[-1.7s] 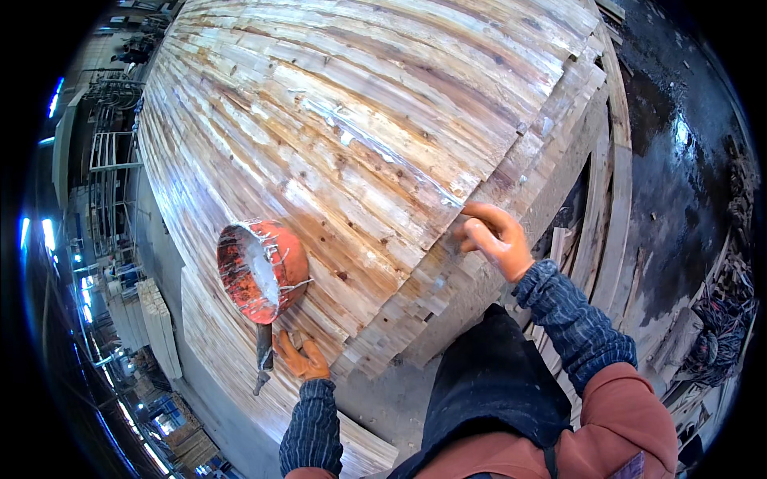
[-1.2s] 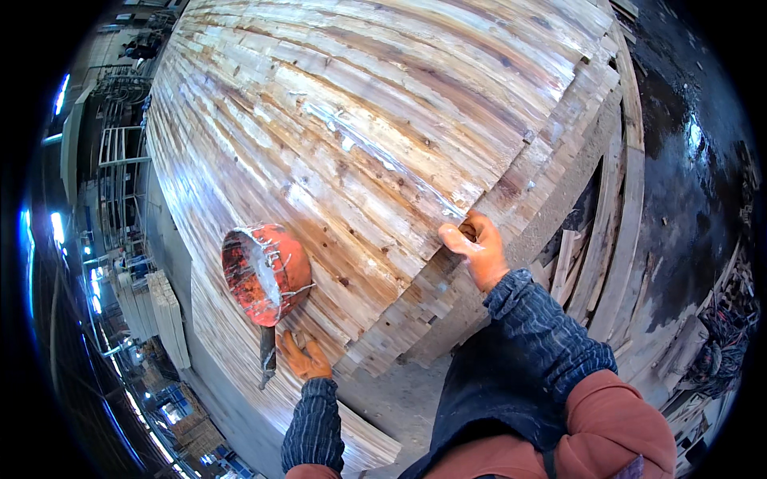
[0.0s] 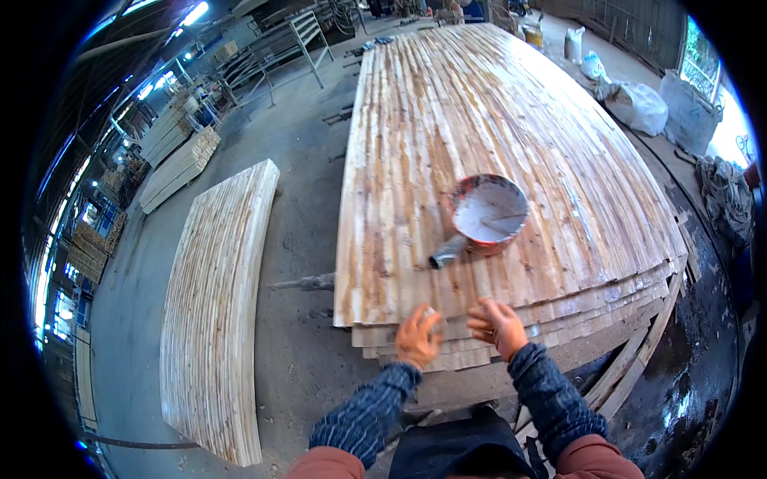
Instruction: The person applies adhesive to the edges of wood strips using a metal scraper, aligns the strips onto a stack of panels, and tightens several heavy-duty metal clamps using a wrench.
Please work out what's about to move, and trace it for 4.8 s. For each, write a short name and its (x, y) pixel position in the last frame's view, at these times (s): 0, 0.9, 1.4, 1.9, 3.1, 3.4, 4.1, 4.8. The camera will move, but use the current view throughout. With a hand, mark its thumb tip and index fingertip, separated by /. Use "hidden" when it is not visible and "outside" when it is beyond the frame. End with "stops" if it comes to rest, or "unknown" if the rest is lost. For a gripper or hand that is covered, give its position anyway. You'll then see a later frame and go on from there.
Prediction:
orange glue pot with handle: (488, 214) (501, 238) (547, 376) (510, 448) (512, 468) (510, 462) (505, 462) hidden
small metal scraper: hidden (302, 440) (322, 408) (363, 408) (417, 364) (424, 387) (414, 374) hidden
metal screw clamp: (314, 283) (314, 283) (314, 283) (314, 283) (314, 283) (314, 283) (314, 283) (336, 280)
left hand: (437, 334)/(434, 317) (304, 434)/(305, 433) (321, 401)/(312, 393) (346, 396)/(336, 395) (418, 368)/(415, 364) (428, 388)/(425, 390) (360, 363)/(337, 351) (316, 295)/(313, 296)
right hand: (491, 302)/(481, 301) (509, 274)/(495, 281) (533, 427)/(519, 420) (511, 455)/(504, 453) (483, 460)/(481, 460) (483, 455)/(481, 454) (467, 438)/(468, 437) (432, 316)/(428, 313)

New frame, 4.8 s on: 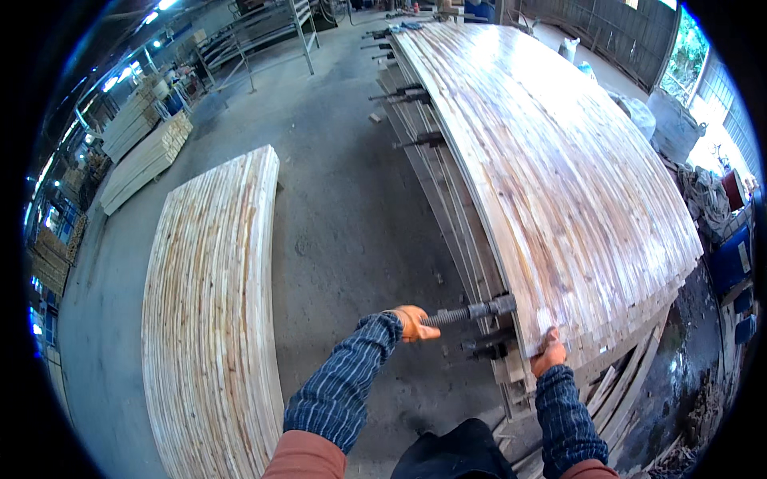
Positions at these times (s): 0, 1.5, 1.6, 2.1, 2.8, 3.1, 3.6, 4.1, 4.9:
metal screw clamp: (475, 311) (478, 288) (476, 290) (476, 261) (463, 214) stops
left hand: (429, 333)/(415, 334) (243, 290)/(243, 298) (268, 275)/(271, 278) (311, 213)/(310, 216) (257, 210)/(256, 214) (271, 152)/(271, 155) (297, 126)/(299, 132) (303, 109)/(300, 112) (374, 52)/(371, 53)
right hand: (544, 330)/(535, 327) (432, 299)/(433, 309) (433, 311)/(432, 311) (430, 320)/(434, 318) (404, 250)/(403, 256) (371, 142)/(377, 148) (394, 91)/(397, 95) (385, 73)/(388, 76) (405, 40)/(407, 38)

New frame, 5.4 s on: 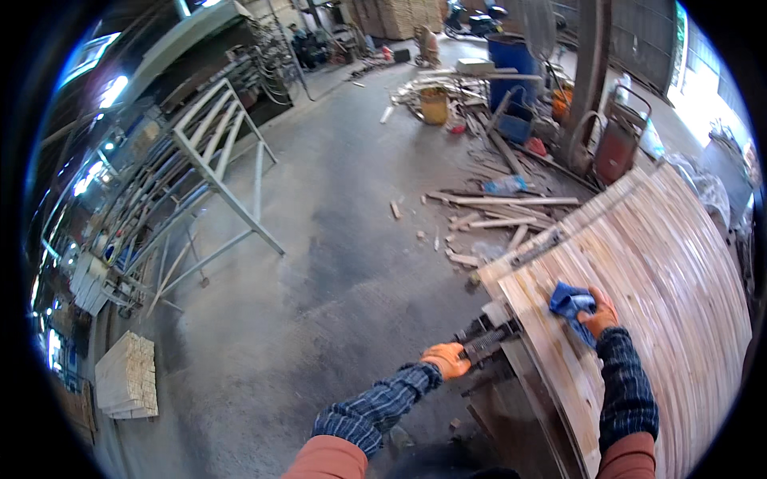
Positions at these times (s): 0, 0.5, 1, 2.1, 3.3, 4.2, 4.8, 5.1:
light blue work glove: (573, 310) (574, 298) (569, 336) stops
metal screw clamp: (485, 345) (495, 326) (514, 331) outside stops
left hand: (467, 361)/(461, 354) (462, 351)/(453, 347) (470, 332)/(459, 324) (410, 435)/(401, 418) outside unknown
right hand: (582, 316)/(593, 288) (583, 305)/(602, 275) (561, 457)/(585, 444) outside outside unknown

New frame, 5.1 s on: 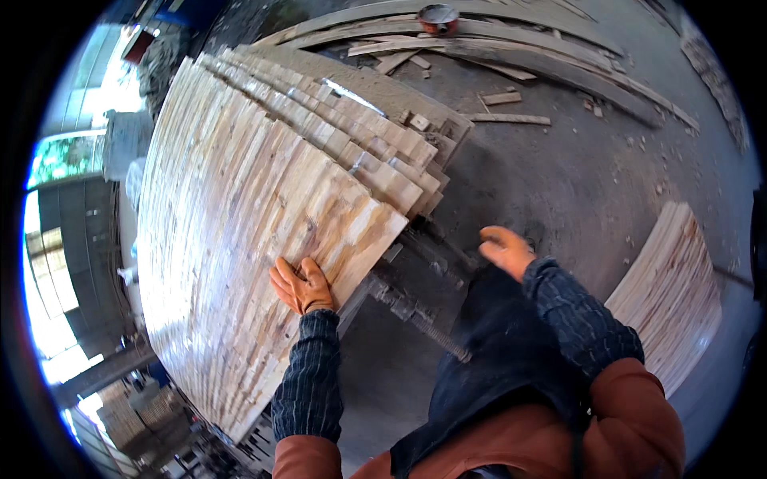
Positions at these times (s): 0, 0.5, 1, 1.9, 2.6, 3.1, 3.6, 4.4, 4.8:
left hand: (309, 263)/(280, 260) (311, 280)/(294, 284) (300, 291)/(284, 295) (328, 297)/(306, 303) (363, 293)/(355, 287) (588, 426)/(593, 425) (527, 424)/(529, 418) (514, 454)/(516, 450) outside
right hand: (485, 248)/(486, 233) (470, 255)/(463, 257) (433, 162)/(434, 140) (474, 175)/(471, 155) (565, 229)/(561, 222) (543, 279)/(535, 274) (468, 340)/(468, 334) (366, 447)/(366, 440) (365, 438)/(365, 433)

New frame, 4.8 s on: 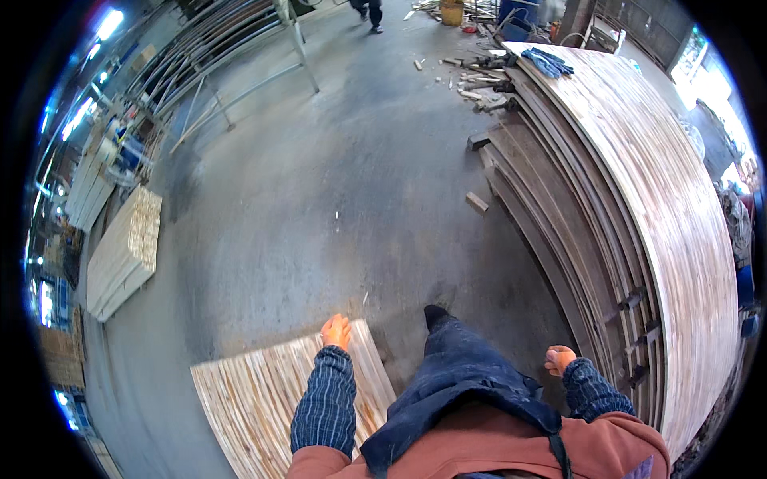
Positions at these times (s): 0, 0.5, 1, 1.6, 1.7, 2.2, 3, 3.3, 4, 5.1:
metal adjustable wrench: hidden hidden (511, 41) (511, 41) (511, 41) (511, 41) (517, 47) (470, 27) (486, 59) (484, 47)
metal screw clamp: (491, 63) (491, 63) (491, 63) (497, 69) (499, 70) (514, 79) (514, 79) (514, 79) (514, 79) (493, 59)
left hand: (336, 322)/(339, 322) (324, 291)/(331, 293) (315, 150)/(318, 155) (357, 102)/(356, 108) (347, 101)/(346, 103) (366, 85)/(368, 93) (357, 89)/(358, 98) (382, 63)/(383, 72) (464, 61)/(469, 69) (478, 67)/(480, 72)
right hand: (545, 352)/(544, 348) (502, 194)/(503, 195) (471, 162)/(475, 168) (482, 71)/(488, 80) (480, 67)/(487, 77) (486, 48)/(497, 48) (494, 50)/(497, 52) (471, 39)/(471, 40) (485, 76)/(485, 82) (496, 56)/(490, 61)

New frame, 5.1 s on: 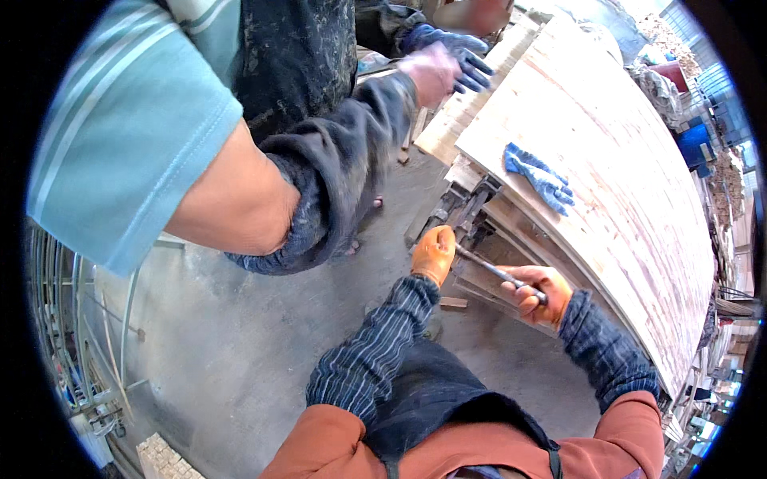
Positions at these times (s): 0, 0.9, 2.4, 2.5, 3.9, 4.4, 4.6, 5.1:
metal adjustable wrench: (494, 269) (386, 220) (502, 301) (495, 302) (454, 268) (368, 206) (381, 223) (417, 266)
left hand: (447, 230)/(446, 226) (320, 265)/(336, 248) (441, 238)/(450, 246) (435, 237)/(452, 247) (411, 230)/(422, 233) (388, 245)/(407, 247) (356, 296)/(369, 297) (368, 282)/(361, 266)
right hand: (515, 272)/(498, 271) (299, 249)/(297, 235) (510, 336)/(495, 324) (505, 336)/(492, 324) (468, 275)/(459, 290) (372, 204)/(364, 202) (342, 192)/(334, 191) (400, 274)/(399, 282)

